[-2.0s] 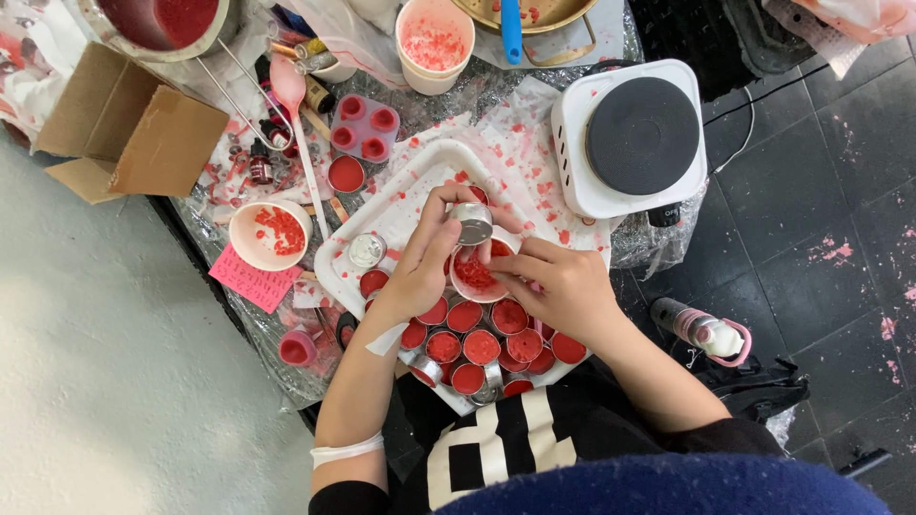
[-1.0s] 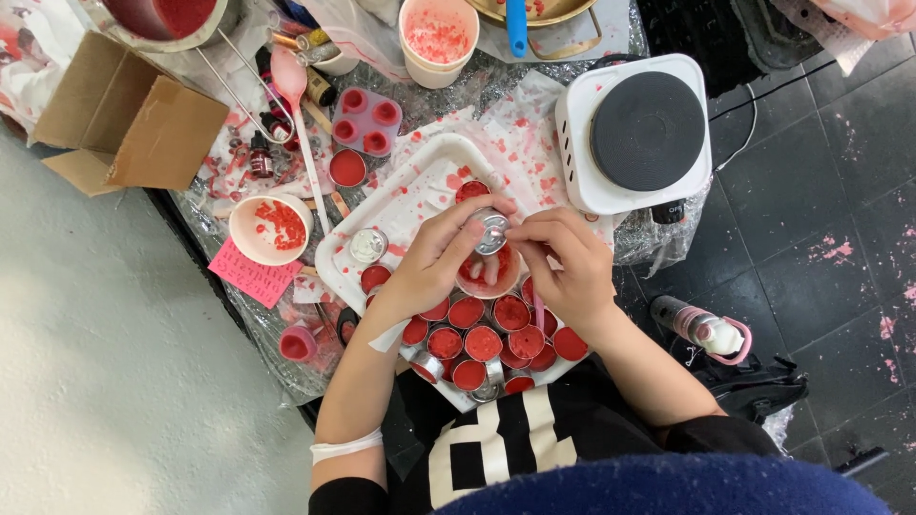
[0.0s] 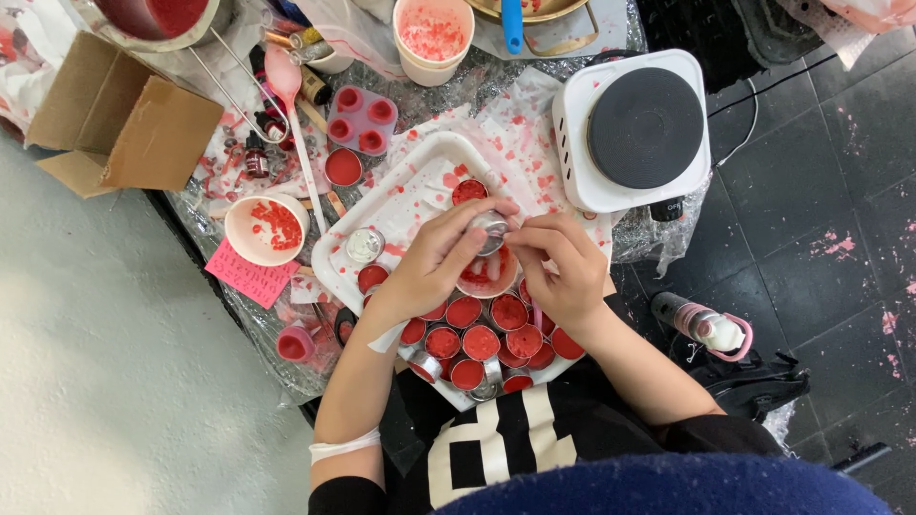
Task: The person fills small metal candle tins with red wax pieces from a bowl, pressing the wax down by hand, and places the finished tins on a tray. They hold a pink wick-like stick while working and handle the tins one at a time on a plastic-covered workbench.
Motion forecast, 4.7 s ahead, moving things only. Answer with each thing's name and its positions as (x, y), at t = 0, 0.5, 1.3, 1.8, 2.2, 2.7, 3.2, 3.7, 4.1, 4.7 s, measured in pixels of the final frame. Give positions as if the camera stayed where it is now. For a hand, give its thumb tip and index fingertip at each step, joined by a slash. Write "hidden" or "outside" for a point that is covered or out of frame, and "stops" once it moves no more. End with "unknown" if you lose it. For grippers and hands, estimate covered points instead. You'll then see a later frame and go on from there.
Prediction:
left hand: (482, 230)/(509, 210) (478, 229)/(511, 213) (465, 227)/(502, 209) (462, 241)/(494, 206) (483, 250)/(493, 212) (499, 253)/(509, 219) (498, 256)/(506, 223) (495, 259)/(492, 205) (494, 263)/(474, 210) (489, 268)/(460, 185)
right hand: (514, 240)/(515, 233) (513, 239)/(519, 232) (514, 267)/(511, 261) (489, 290)/(510, 276) (522, 261)/(519, 237) (524, 243)/(526, 240) (519, 255)/(523, 244) (520, 260)/(520, 249) (513, 256)/(515, 246) (504, 284)/(498, 271)

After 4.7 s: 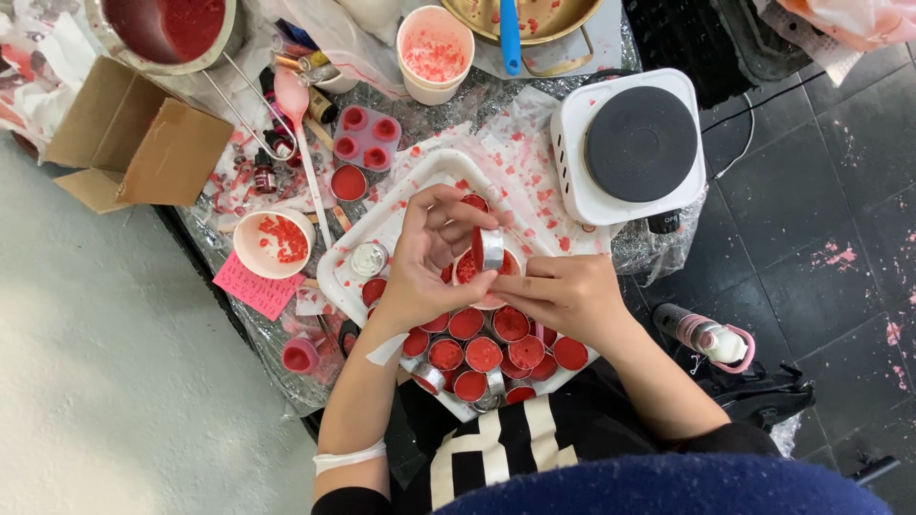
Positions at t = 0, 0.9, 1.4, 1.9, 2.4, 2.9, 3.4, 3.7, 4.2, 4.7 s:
small metal tin of red wax: (488, 249) (479, 229) (477, 229) (460, 217) (469, 217) (485, 231) (486, 237) stops
pink tweezers: (540, 329) (540, 329) (540, 329) (540, 329) (578, 271) (565, 253) (570, 255) (586, 267) (562, 290) (565, 291)
left hand: (488, 277)/(459, 197) (459, 233)/(484, 210) (480, 242)/(490, 215) (474, 232)/(472, 205) (479, 232)/(482, 203) (486, 243)/(481, 228) (485, 246)/(481, 233) (502, 261)/(490, 237) (502, 258)/(490, 241) (501, 260)/(481, 251)
right hand: (503, 293)/(497, 281) (526, 262)/(522, 245) (516, 294)/(500, 276) (517, 284)/(525, 252) (632, 257)/(628, 249) (570, 242)/(541, 250) (553, 253)/(560, 240) (559, 256)/(574, 241) (521, 276)/(547, 264) (520, 282)/(544, 271)

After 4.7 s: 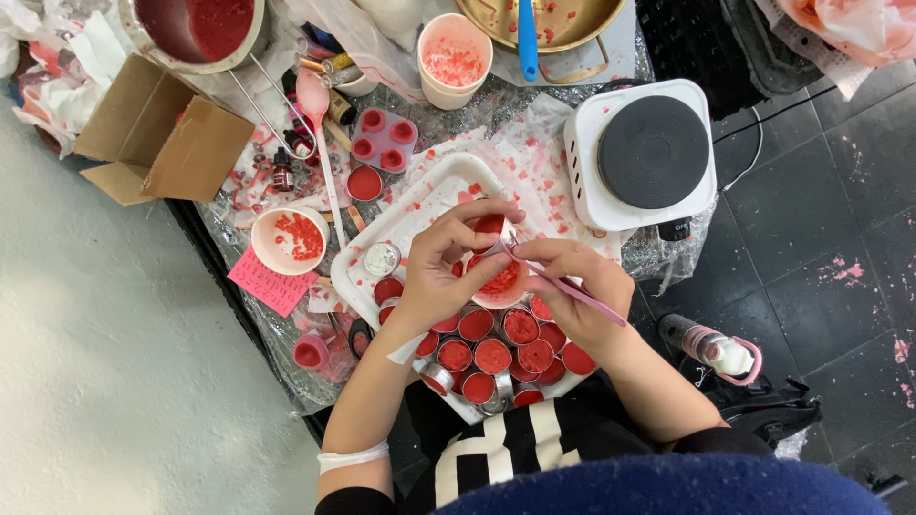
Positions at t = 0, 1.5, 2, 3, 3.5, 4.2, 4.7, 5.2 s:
small metal tin of red wax: (495, 235) (490, 245) (490, 251) (498, 265) (499, 263) (497, 267) stops
pink tweezers: (568, 286) (580, 290) (589, 296) (596, 303) (608, 292) (606, 293) (600, 310) (583, 320)
left hand: (506, 258)/(486, 248) (501, 258)/(501, 230) (503, 264)/(509, 237) (516, 286)/(513, 260) (516, 287)/(511, 251) (519, 285)/(516, 251) (516, 292)/(516, 257) (512, 292)/(512, 257)
right hand: (525, 280)/(548, 269) (531, 272)/(563, 269) (538, 279)/(569, 273) (541, 284)/(570, 280) (554, 280)/(581, 276) (553, 280)/(583, 275) (547, 300)/(573, 295) (533, 298)/(557, 304)

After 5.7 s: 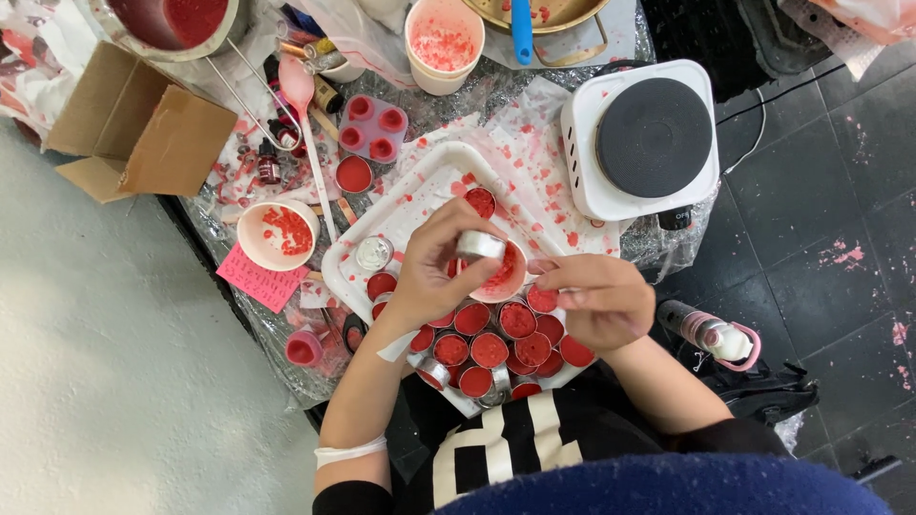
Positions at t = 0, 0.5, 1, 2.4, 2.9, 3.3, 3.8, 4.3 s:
small metal tin of red wax: (481, 246) (467, 239) (473, 251) (462, 330) (481, 318) (468, 328) (485, 318) (404, 325)
pink tweezers: (575, 279) (572, 252) (577, 262) (566, 296) (557, 311) (567, 321) (545, 326) (576, 321)
left hand: (497, 264)/(497, 238) (465, 243)/(469, 231) (492, 262)/(485, 243) (499, 347)/(452, 298) (509, 343)/(469, 304) (500, 343)/(451, 303) (500, 338)/(470, 303) (432, 331)/(392, 319)
right hand: (553, 292)/(568, 292) (510, 270)/(548, 251) (529, 270)/(561, 253) (514, 286)/(516, 260) (503, 304)/(502, 295) (510, 297)/(521, 294) (494, 313)/(494, 291) (525, 295)/(530, 287)

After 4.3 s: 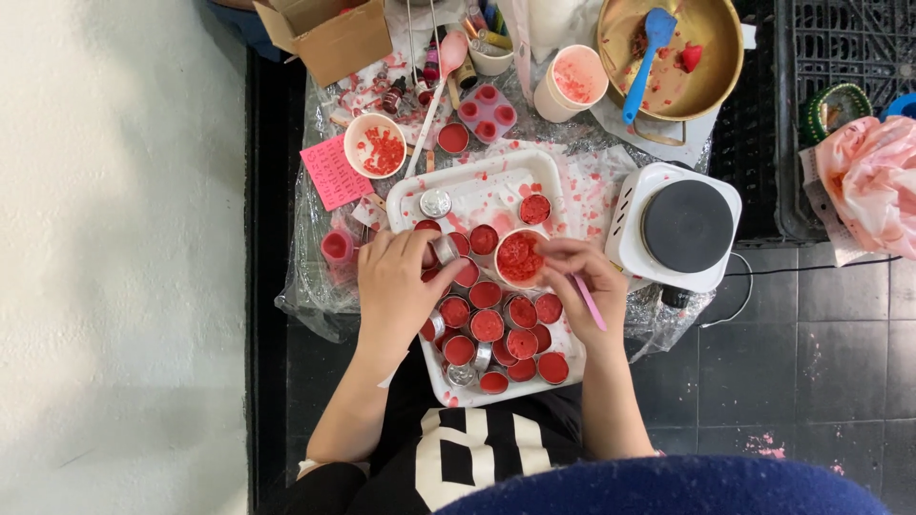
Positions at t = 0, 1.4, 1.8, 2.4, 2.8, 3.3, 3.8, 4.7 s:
small metal tin of red wax: (444, 249) (454, 214) stops
small metal tin of red wax: (534, 209) (506, 249) (509, 251) (520, 265) (521, 268) (519, 273) (517, 274) (524, 277)
pink tweezers: (585, 296) (516, 209) stops
left hand: (462, 265)/(436, 240) (497, 272)/(511, 223) (497, 273)/(518, 232) (525, 283)/(538, 245) (521, 287)/(532, 253) (523, 286)/(532, 254) (528, 283)/(536, 252) (534, 283)/(537, 258)
right hand: (547, 271)/(553, 266) (558, 285)/(562, 272) (547, 303)/(544, 289) (557, 288)/(559, 252) (556, 281)/(548, 260) (550, 282)/(543, 264) stops

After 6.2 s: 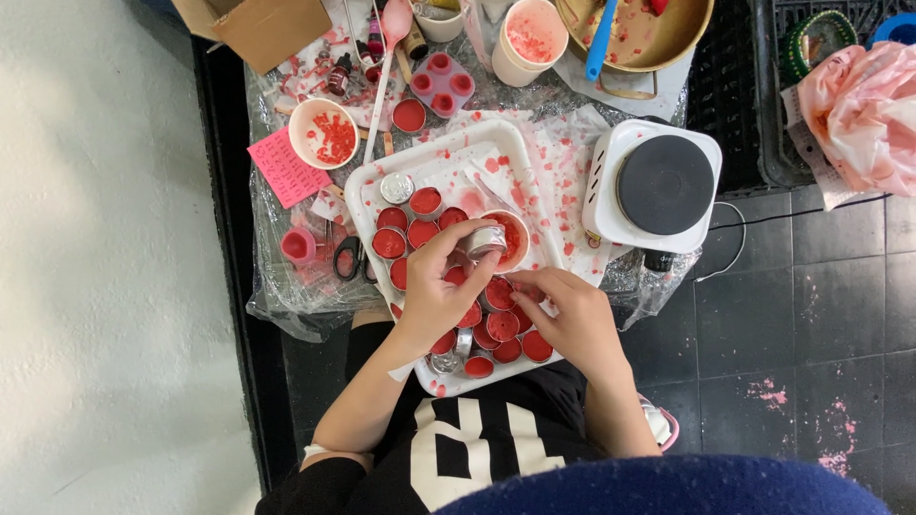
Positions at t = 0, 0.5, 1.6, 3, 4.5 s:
small metal tin of red wax: (485, 240) (474, 232) (487, 253) (493, 258) (517, 260)
pink tweezers: (490, 192) (490, 192) (559, 282) (565, 277) (603, 217)
left hand: (495, 258)/(488, 223) (470, 247)/(474, 225) (501, 273)/(486, 236) (507, 275)/(493, 239) (485, 262)/(494, 239)
right hand: (516, 297)/(512, 275) (527, 236)/(524, 218) (515, 266)/(526, 257) (526, 264)/(541, 256) (541, 256)/(575, 252)

